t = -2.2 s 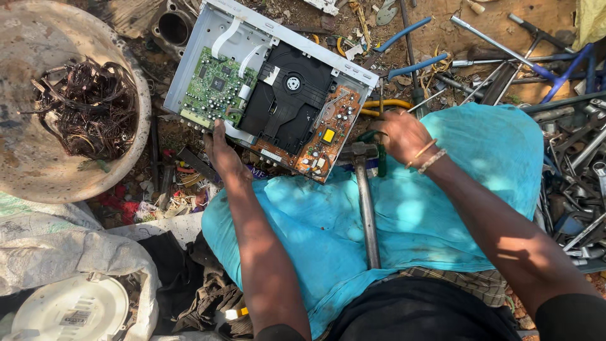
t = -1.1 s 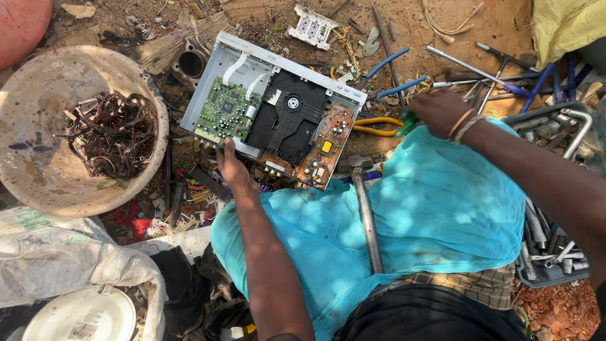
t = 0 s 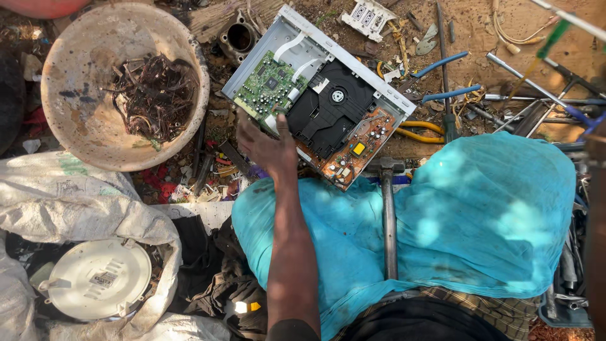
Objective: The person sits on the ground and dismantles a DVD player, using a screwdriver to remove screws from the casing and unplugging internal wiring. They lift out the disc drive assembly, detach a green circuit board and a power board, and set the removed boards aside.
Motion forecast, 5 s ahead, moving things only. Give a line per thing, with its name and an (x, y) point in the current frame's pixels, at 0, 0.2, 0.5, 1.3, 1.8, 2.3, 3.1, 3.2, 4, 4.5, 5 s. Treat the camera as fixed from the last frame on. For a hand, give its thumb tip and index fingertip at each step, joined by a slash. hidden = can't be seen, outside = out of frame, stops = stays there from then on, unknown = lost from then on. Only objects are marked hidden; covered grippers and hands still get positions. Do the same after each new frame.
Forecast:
green screwdriver with steel shaft: (470, 115) (470, 113) (456, 119) (419, 95) (413, 98) (415, 95) (422, 94) (421, 95) (493, 104) (501, 113) (501, 113)
green screwdriver with yellow shaft: (466, 66) (472, 45) stops
yellow-handled pliers: (413, 131) (413, 131) (413, 131) (413, 131) (413, 131) (413, 131) (413, 131) (413, 131) (413, 131) (410, 128) (544, 87)
left hand: (289, 116)/(253, 114) (367, 131)/(363, 115) (382, 132)/(361, 113) (374, 142)/(362, 124) (360, 126)/(354, 120) (363, 121)/(358, 117) (372, 128)/(367, 132) (368, 127)/(367, 129) (360, 140)/(349, 139) (358, 132)/(353, 127) (355, 132)/(350, 128)

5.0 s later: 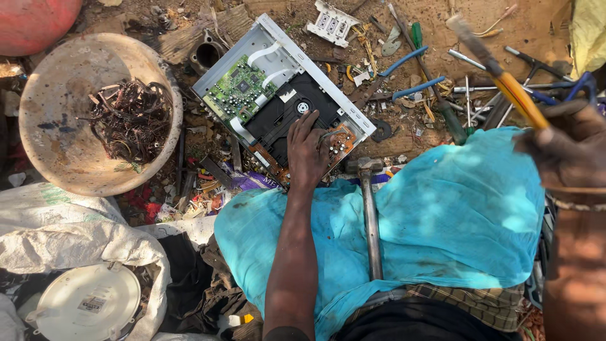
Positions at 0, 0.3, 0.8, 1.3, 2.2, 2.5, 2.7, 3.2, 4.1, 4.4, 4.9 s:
yellow-handled pliers: (502, 78) (428, 158) (405, 168) (407, 129) (384, 130) (385, 132) (385, 133) (385, 133) (407, 113) (379, 134) (384, 144)
right hand: (526, 137)/(528, 112) (415, 184)/(400, 179) (397, 184)/(390, 182) (419, 149)/(412, 116) (417, 141)/(401, 116) (420, 144)/(397, 124) (413, 143)/(401, 131) (408, 146)/(408, 136) (397, 121)/(395, 123) (378, 133)/(388, 125) (444, 116)/(449, 105)

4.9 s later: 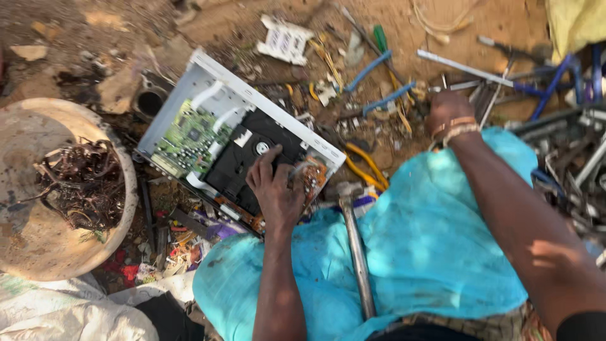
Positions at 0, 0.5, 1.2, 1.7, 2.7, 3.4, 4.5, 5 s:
blue-handled metal snips: (362, 98) (363, 96) (478, 101) (356, 215) (362, 206) (343, 178) (351, 199) (325, 207)
left hand: (303, 171)/(292, 172) (299, 171)/(291, 169) (306, 168)/(299, 168) (303, 169)/(298, 173) (264, 180)/(262, 179) (236, 186)/(248, 190) (282, 236)/(276, 221) (277, 231)/(278, 229)
right hand: (423, 117)/(427, 103) (367, 131)/(364, 103) (442, 153)/(437, 127) (377, 235)/(350, 221) (370, 230)/(356, 214) (379, 195)/(355, 155) (389, 200)/(361, 174) (364, 183)/(329, 177)

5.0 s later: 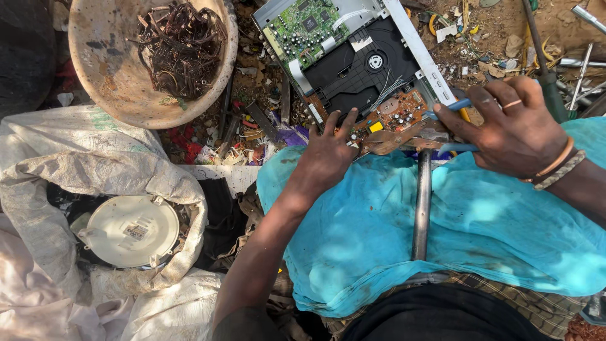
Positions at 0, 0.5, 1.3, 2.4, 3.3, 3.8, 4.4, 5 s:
blue-handled metal snips: (426, 134) (408, 114) (426, 124) (415, 135) (410, 148) (395, 156) (392, 162) (481, 140)
small black electrical component: hidden hidden hidden hidden (333, 156) (342, 151) (348, 153) outside
left hand: (348, 156)/(348, 155) (349, 158)/(344, 148) (360, 161)/(350, 153) (348, 142)/(345, 135) (332, 159)/(327, 153) (339, 154)/(331, 156) (341, 153)/(336, 156) (155, 337)/(163, 329)
right hand: (475, 124)/(440, 107) (448, 98)/(400, 95) (481, 131)/(438, 103) (455, 155)/(419, 118) (448, 177)/(432, 121) (419, 177)/(413, 134) (408, 191)/(411, 164) (482, 132)/(468, 125)

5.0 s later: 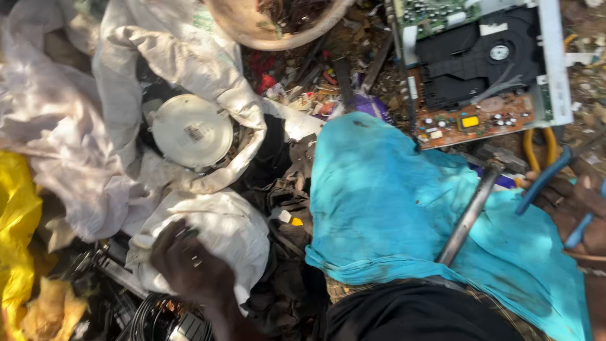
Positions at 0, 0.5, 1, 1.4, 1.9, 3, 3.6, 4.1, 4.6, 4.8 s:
open silver DVD player: (478, 55) (478, 55) (484, 31) (485, 32) (469, 36) (470, 41) (467, 52) stops
green screwdriver with steel shaft: outside outside outside outside outside (601, 131) (568, 137) (570, 139) (574, 140) (582, 144)
blue-handled metal snips: (571, 180) outside outside outside (595, 66) stops
left hand: (193, 227)/(200, 225) (257, 166)/(251, 163) (474, 105)/(467, 95) (468, 97)/(458, 93) (430, 86)/(415, 93) (438, 76)/(426, 71) (447, 65)/(437, 64) (448, 66)/(439, 66) (454, 67)/(448, 60) (494, 114)/(508, 112)
right hand: (565, 176)/(551, 165) outside outside (570, 106)/outside outside outside (576, 148)/(580, 134) (566, 158)/(585, 135) (574, 155)/(594, 137) (580, 155)/(597, 139)

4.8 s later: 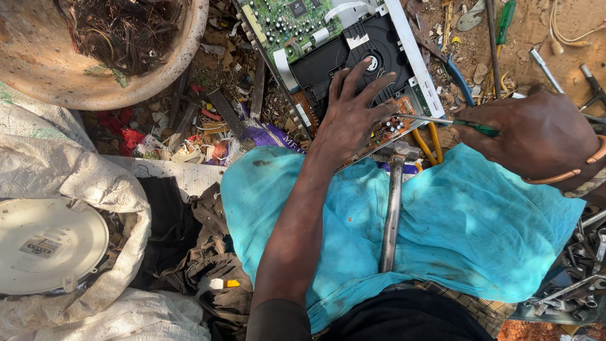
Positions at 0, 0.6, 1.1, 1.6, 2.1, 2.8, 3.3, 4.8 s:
green screwdriver with steel shaft: (453, 122) (445, 115) (431, 110) (433, 93) (411, 95) (414, 91) (410, 97) (494, 100)
left hand: (381, 113)/(391, 109) (376, 111)/(395, 112) (388, 121)/(399, 112) (390, 117)/(396, 106) (388, 114)/(393, 101) (387, 109)/(396, 96) (388, 113)/(394, 94) (373, 111)/(374, 110)
right hand: (457, 138)/(463, 119) (453, 133)/(457, 115) (453, 127)/(440, 106) (459, 116)/(446, 93) (428, 110)/(442, 82) (428, 107)/(419, 88) (434, 109)/(425, 88) (441, 115)/(458, 105)

